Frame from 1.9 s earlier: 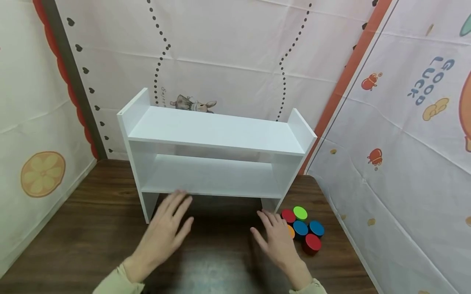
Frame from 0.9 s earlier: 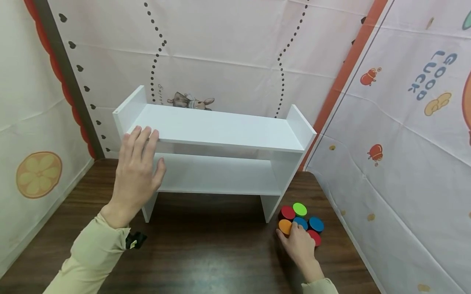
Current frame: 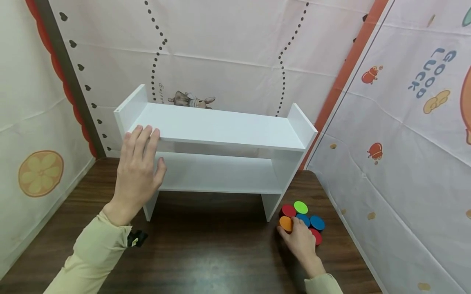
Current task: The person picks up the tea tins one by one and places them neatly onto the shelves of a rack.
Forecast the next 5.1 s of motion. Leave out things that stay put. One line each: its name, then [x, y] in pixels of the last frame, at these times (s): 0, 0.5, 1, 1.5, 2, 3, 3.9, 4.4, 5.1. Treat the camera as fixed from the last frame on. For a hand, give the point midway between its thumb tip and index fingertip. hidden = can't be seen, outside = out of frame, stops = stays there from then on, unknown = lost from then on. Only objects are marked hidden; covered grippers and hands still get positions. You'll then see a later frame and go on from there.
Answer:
orange round tea tin: [286, 224] [288, 220] [293, 212] [296, 204] [297, 194] [291, 169] [275, 139] [259, 130] [224, 119]
right hand: [283, 225] [286, 220] [290, 213] [294, 206] [297, 194] [289, 168] [274, 137] [256, 127] [219, 114]

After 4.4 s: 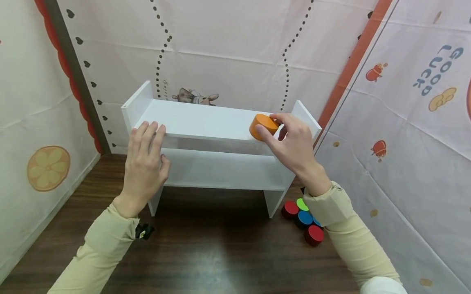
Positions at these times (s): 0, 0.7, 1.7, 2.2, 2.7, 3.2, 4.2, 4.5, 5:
orange round tea tin: [263, 127] [229, 115] [207, 112] [204, 115] [204, 117] stops
right hand: [260, 123] [224, 111] [201, 107] [199, 112] [199, 115] [200, 115] [254, 130] [269, 144] [288, 163]

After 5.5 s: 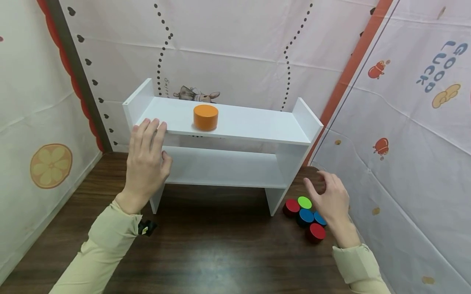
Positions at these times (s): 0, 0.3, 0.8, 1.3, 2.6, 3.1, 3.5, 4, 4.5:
red round tea tin: [316, 233] [316, 233] [316, 233] [316, 233] [316, 232] [314, 231] [312, 226] [310, 219] [308, 211]
right hand: [310, 178] [316, 190] [319, 206] [317, 220] [315, 234] [312, 233] [309, 227] [307, 220] [305, 210]

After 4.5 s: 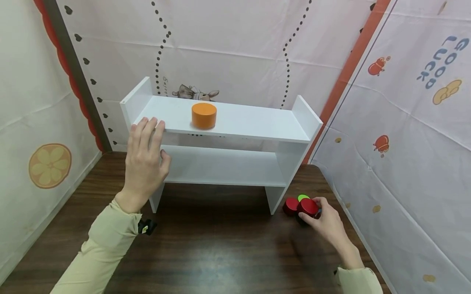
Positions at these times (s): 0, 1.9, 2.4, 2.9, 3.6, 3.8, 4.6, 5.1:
red round tea tin: [308, 209] [296, 168] [289, 157] [284, 143] [266, 126] [259, 123] [246, 119] [245, 120]
right hand: [305, 208] [294, 169] [287, 157] [282, 144] [262, 125] [256, 122] [241, 118] [241, 118]

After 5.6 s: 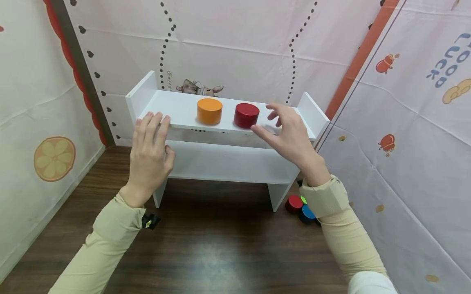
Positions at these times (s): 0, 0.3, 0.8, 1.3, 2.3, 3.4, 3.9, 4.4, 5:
blue round tea tin: [321, 217] [321, 217] [321, 217] [321, 217] [321, 217] [324, 216] [327, 214] [329, 204] [325, 191]
right hand: [257, 118] [270, 126] [291, 144] [310, 167] [323, 209] [322, 217] [326, 213] [326, 203] [323, 189]

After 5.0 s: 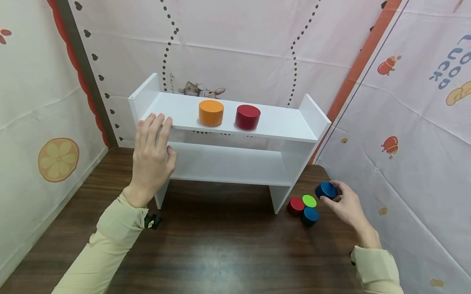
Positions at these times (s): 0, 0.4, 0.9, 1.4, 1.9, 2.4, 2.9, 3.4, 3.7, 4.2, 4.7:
blue round tea tin: [326, 192] [324, 185] [322, 176] [319, 165] [309, 151] [294, 131] [286, 120] stops
right hand: [325, 191] [323, 184] [320, 174] [317, 164] [309, 150] [292, 129] [282, 117] [282, 118] [283, 117] [309, 143] [317, 189]

